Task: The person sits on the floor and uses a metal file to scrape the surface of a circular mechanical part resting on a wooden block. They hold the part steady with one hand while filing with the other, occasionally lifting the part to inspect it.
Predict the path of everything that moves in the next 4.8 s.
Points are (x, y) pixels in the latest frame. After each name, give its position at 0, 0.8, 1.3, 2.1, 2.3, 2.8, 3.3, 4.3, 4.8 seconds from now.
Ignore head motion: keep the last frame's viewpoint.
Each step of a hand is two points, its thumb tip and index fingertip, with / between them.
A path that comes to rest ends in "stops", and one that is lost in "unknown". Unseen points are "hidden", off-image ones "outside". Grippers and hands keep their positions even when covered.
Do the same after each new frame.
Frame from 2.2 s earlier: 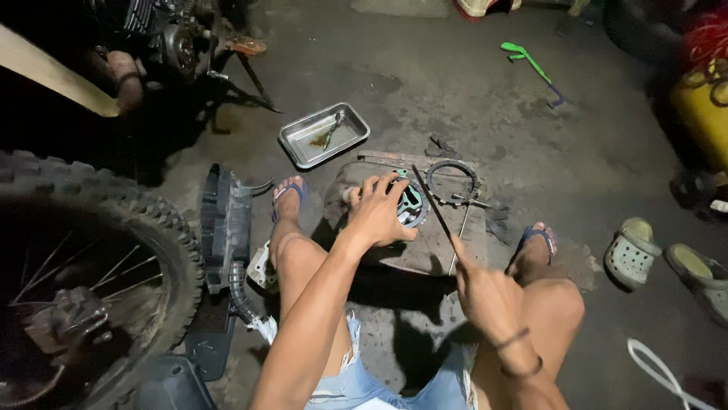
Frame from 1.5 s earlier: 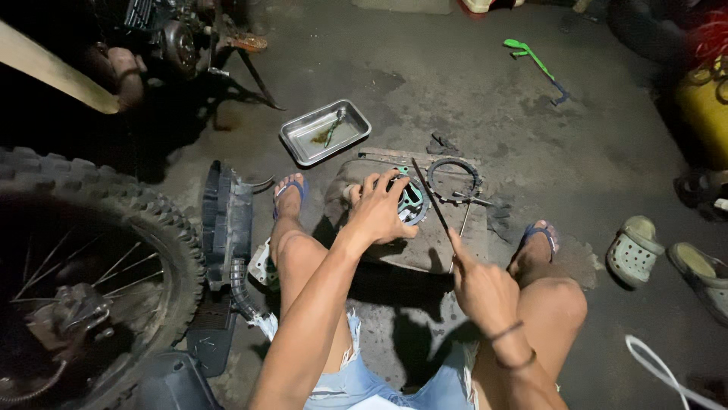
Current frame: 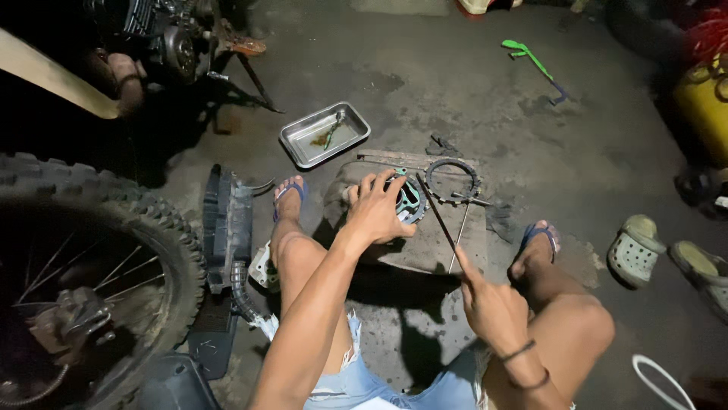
long flat metal file: (441, 221) (473, 220) (463, 226) (458, 234) (455, 231) (451, 233) (452, 236) (449, 228) (445, 222)
left hand: (413, 231)/(403, 178) (431, 224)/(398, 172) (407, 236)/(398, 168) (411, 231)/(376, 168) (416, 230)/(380, 166) (420, 236)/(397, 174) (416, 231)/(393, 171) stops
right hand: (466, 285)/(461, 245) (483, 278)/(487, 244) (474, 284)/(476, 252) (470, 287)/(471, 256) (469, 288)/(470, 257) (474, 295)/(470, 261) (477, 300)/(473, 265) (473, 293)/(467, 253) (467, 286)/(465, 245)

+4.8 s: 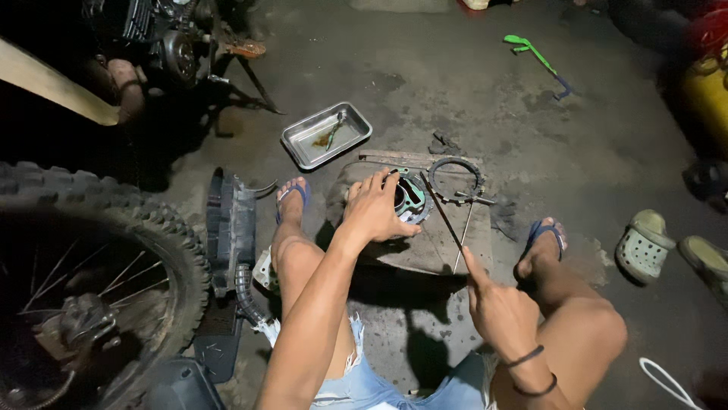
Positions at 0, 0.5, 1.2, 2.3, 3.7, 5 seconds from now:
right hand: (471, 287)/(468, 245) (472, 288)/(468, 246) (475, 283)/(472, 245) (485, 278)/(482, 241) (469, 276)/(466, 240) (471, 270)/(460, 236)

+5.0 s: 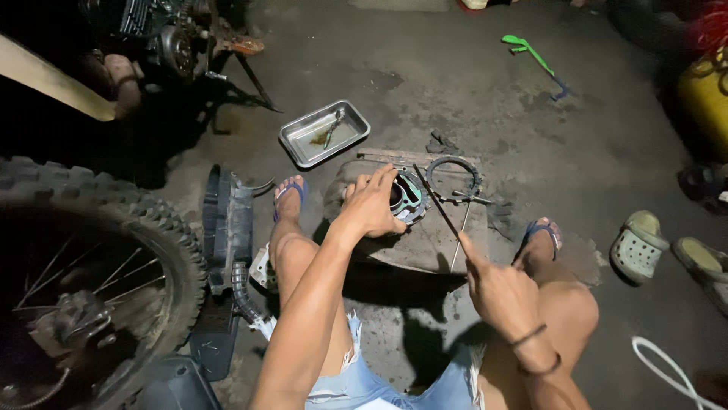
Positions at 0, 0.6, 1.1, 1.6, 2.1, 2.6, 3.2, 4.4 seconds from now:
long flat metal file: (441, 212) (432, 196) (440, 210) (440, 210) (433, 198) (442, 213) (431, 194) (443, 221)
right hand: (469, 270)/(459, 236) (459, 254)/(448, 219) (469, 268)/(460, 237) (464, 265)/(460, 229) (457, 255)/(447, 221) (470, 275)/(460, 237) (455, 254)/(447, 220) (465, 283)/(463, 244)

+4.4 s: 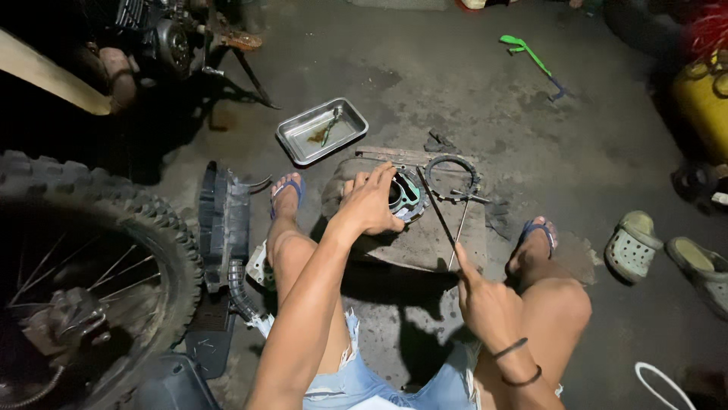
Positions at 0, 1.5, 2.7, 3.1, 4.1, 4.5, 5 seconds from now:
long flat metal file: (441, 219) (437, 216) (441, 212) (432, 196) (465, 207) (451, 209) (466, 223)
left hand: (402, 228)/(395, 169) (401, 228)/(394, 168) (399, 227)/(394, 169) (402, 228)/(393, 170) (405, 238)/(398, 167) (420, 229)/(393, 166) (397, 241)/(386, 170)
right hand: (463, 281)/(461, 242) (453, 281)/(453, 243) (462, 269)/(462, 232) (458, 253)/(446, 222) (480, 255)/(477, 227) (473, 266)/(470, 235) (484, 277)/(485, 248)

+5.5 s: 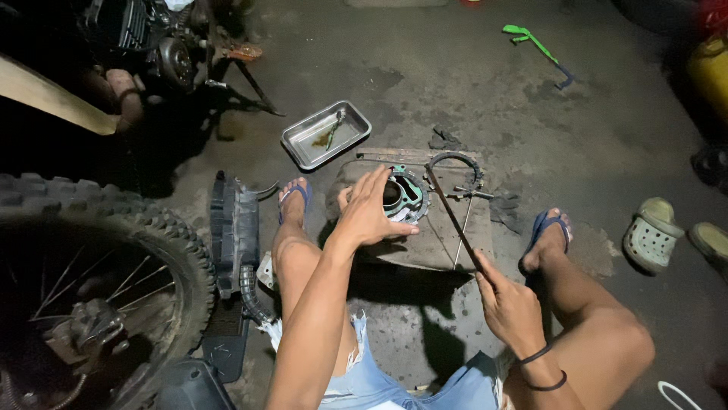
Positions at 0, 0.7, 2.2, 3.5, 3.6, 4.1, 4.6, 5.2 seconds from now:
left hand: (417, 233)/(388, 169) (411, 233)/(389, 169) (404, 227)/(390, 175) stops
right hand: (479, 280)/(477, 251) (485, 294)/(481, 264) (487, 297)/(480, 262) (485, 286)/(479, 254) (485, 289)/(480, 258) (490, 289)/(483, 256) (491, 293)/(479, 254) (491, 286)/(477, 245)

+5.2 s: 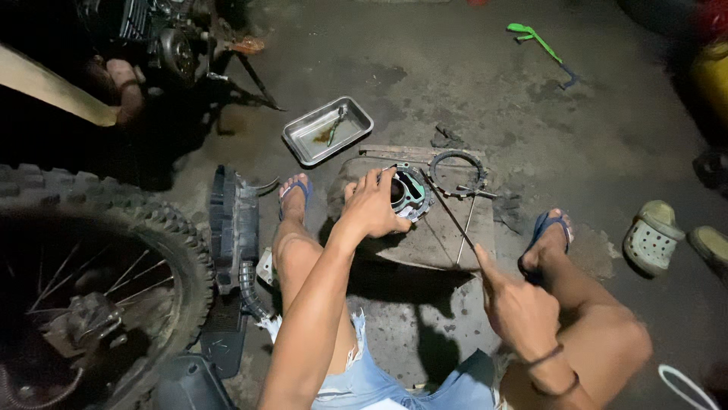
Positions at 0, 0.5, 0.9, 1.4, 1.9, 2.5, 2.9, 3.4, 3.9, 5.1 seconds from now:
long flat metal file: (453, 218) (453, 222) (452, 215) (442, 201) (449, 214) (440, 200) (441, 201) (449, 214) (438, 197) (434, 188)
right hand: (494, 286)/(481, 246) (488, 285)/(477, 247) (488, 279)/(478, 240) (473, 260)/(463, 227) (481, 275)/(477, 239) (470, 262)/(461, 226) (470, 263)/(458, 227) (485, 279)/(473, 241) (466, 259)/(458, 221) (459, 242)/(452, 214)

